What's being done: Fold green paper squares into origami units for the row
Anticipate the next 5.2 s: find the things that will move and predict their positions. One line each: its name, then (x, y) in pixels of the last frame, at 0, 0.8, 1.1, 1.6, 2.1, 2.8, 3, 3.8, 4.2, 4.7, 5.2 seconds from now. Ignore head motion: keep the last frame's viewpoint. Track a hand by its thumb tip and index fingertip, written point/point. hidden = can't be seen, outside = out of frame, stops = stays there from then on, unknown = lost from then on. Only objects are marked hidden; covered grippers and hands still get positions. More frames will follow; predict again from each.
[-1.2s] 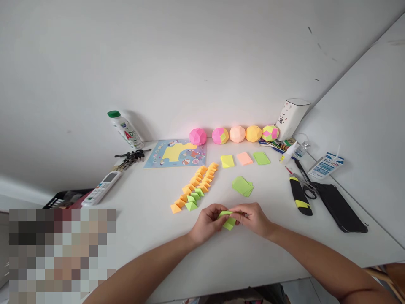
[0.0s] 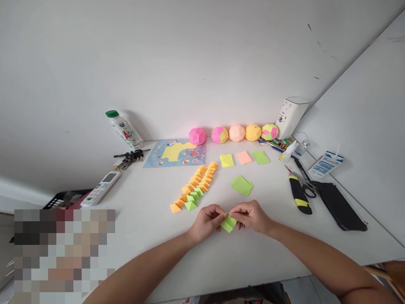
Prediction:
left hand: (227, 213)/(223, 219) (228, 214)/(225, 219) (228, 215)/(225, 220) (230, 217)/(227, 223) (225, 211)/(222, 217) (223, 209)/(219, 217) (222, 206)/(219, 214) (225, 214)/(227, 206) (226, 213)/(227, 208) (227, 217)/(229, 207) (228, 220)/(228, 205)
right hand: (232, 215)/(230, 218) (231, 214)/(231, 219) (231, 217)/(233, 222) (232, 219)/(233, 221) (235, 211)/(235, 213) (237, 210)/(240, 216) (239, 204)/(241, 211) (232, 213)/(230, 208) (231, 216)/(228, 213) (232, 214)/(235, 216) (231, 223)/(237, 219)

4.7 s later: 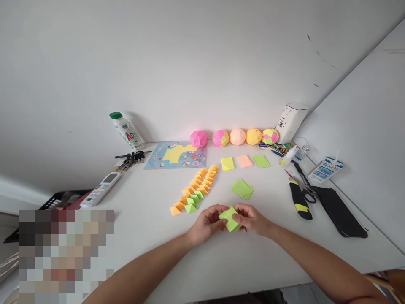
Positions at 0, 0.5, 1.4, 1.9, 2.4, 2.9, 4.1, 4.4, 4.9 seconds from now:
left hand: (227, 221)/(229, 210) (228, 224)/(228, 209) (225, 222)/(230, 208) (226, 218)/(229, 212) (227, 219)/(229, 225) (228, 221)/(235, 221) (227, 218)/(227, 219) stops
right hand: (232, 217)/(234, 220) (231, 227)/(237, 223) (231, 219)/(238, 221) (232, 216)/(238, 218) (233, 218)/(235, 215) (233, 220)/(235, 218) (233, 217)/(229, 217) (232, 218)/(227, 218) (232, 218)/(225, 214)

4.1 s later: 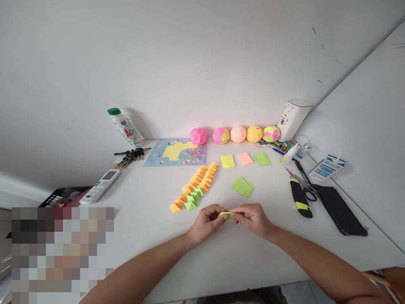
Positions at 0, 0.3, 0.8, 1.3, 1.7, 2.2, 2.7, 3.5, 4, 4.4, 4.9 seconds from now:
left hand: (227, 215)/(227, 217) (227, 215)/(227, 218) (226, 214)/(226, 219) (225, 212)/(228, 215) (225, 212)/(224, 219) (225, 213)/(225, 219) (223, 211)/(221, 217) (221, 209)/(217, 216) (225, 213)/(222, 217) (223, 208)/(219, 214) (229, 220)/(226, 217)
right hand: (233, 215)/(229, 215) (232, 216)/(227, 216) (232, 216)/(226, 211) (232, 216)/(225, 211) (232, 216)/(226, 211) (231, 216)/(225, 216) (232, 213)/(230, 219) (238, 207)/(239, 210) (234, 213)/(235, 219) (233, 210)/(236, 213) (230, 215)/(232, 215)

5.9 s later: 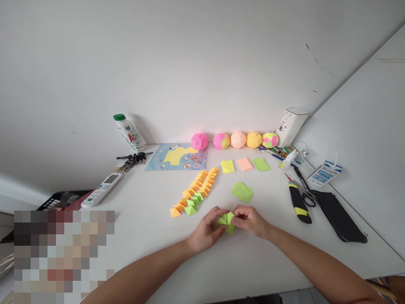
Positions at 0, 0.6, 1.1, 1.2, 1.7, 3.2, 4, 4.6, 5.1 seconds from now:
left hand: (226, 225)/(230, 213) (227, 227)/(232, 212) (227, 225)/(231, 215) (228, 225)/(232, 217) (229, 225)/(234, 221) (229, 226)/(235, 224) (229, 224)/(231, 216) (227, 218)/(226, 221) (227, 217)/(222, 223)
right hand: (231, 220)/(235, 223) (232, 222)/(233, 222) (232, 220)/(234, 221) (231, 220)/(234, 220) (232, 220)/(231, 219) (231, 218)/(232, 220) (232, 218)/(229, 216) (231, 221)/(229, 222) (231, 221)/(230, 225)

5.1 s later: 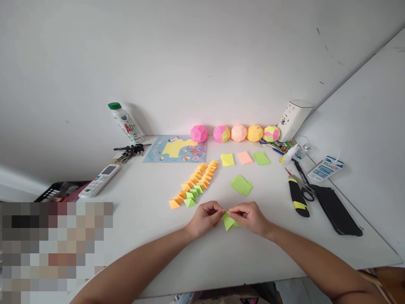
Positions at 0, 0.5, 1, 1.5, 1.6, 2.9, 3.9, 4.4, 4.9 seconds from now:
green origami paper square: (229, 220) (229, 221) (227, 217) (228, 215) (229, 217) (227, 217) (228, 211) (227, 211) (226, 217)
left hand: (227, 210)/(221, 216) (224, 210)/(221, 211) (226, 208)/(221, 211) (230, 207)/(226, 210) (229, 208)/(227, 210) (225, 209)/(221, 213) (222, 204)/(220, 198) (223, 207)/(222, 198) (222, 208)/(223, 207)
right hand: (230, 214)/(228, 218) (230, 214)/(230, 218) (230, 211)/(230, 213) (230, 208)/(231, 211) (229, 208)/(232, 212) (234, 211)/(237, 213) (233, 207)/(236, 210) (232, 207)/(230, 207) (231, 209)/(230, 207)

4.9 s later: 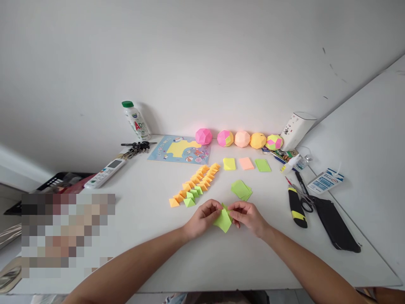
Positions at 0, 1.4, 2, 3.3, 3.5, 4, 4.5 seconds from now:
left hand: (221, 210)/(222, 209) (224, 218)/(227, 210) (224, 218)/(226, 210) (224, 214)/(224, 217) (224, 214)/(224, 218) (224, 214)/(223, 219) (225, 216)/(223, 223)
right hand: (229, 212)/(229, 210) (229, 217)/(227, 216) (228, 217)/(227, 218) (228, 217)/(228, 220) (228, 217)/(229, 221) (228, 217)/(229, 223) (229, 220)/(231, 226)

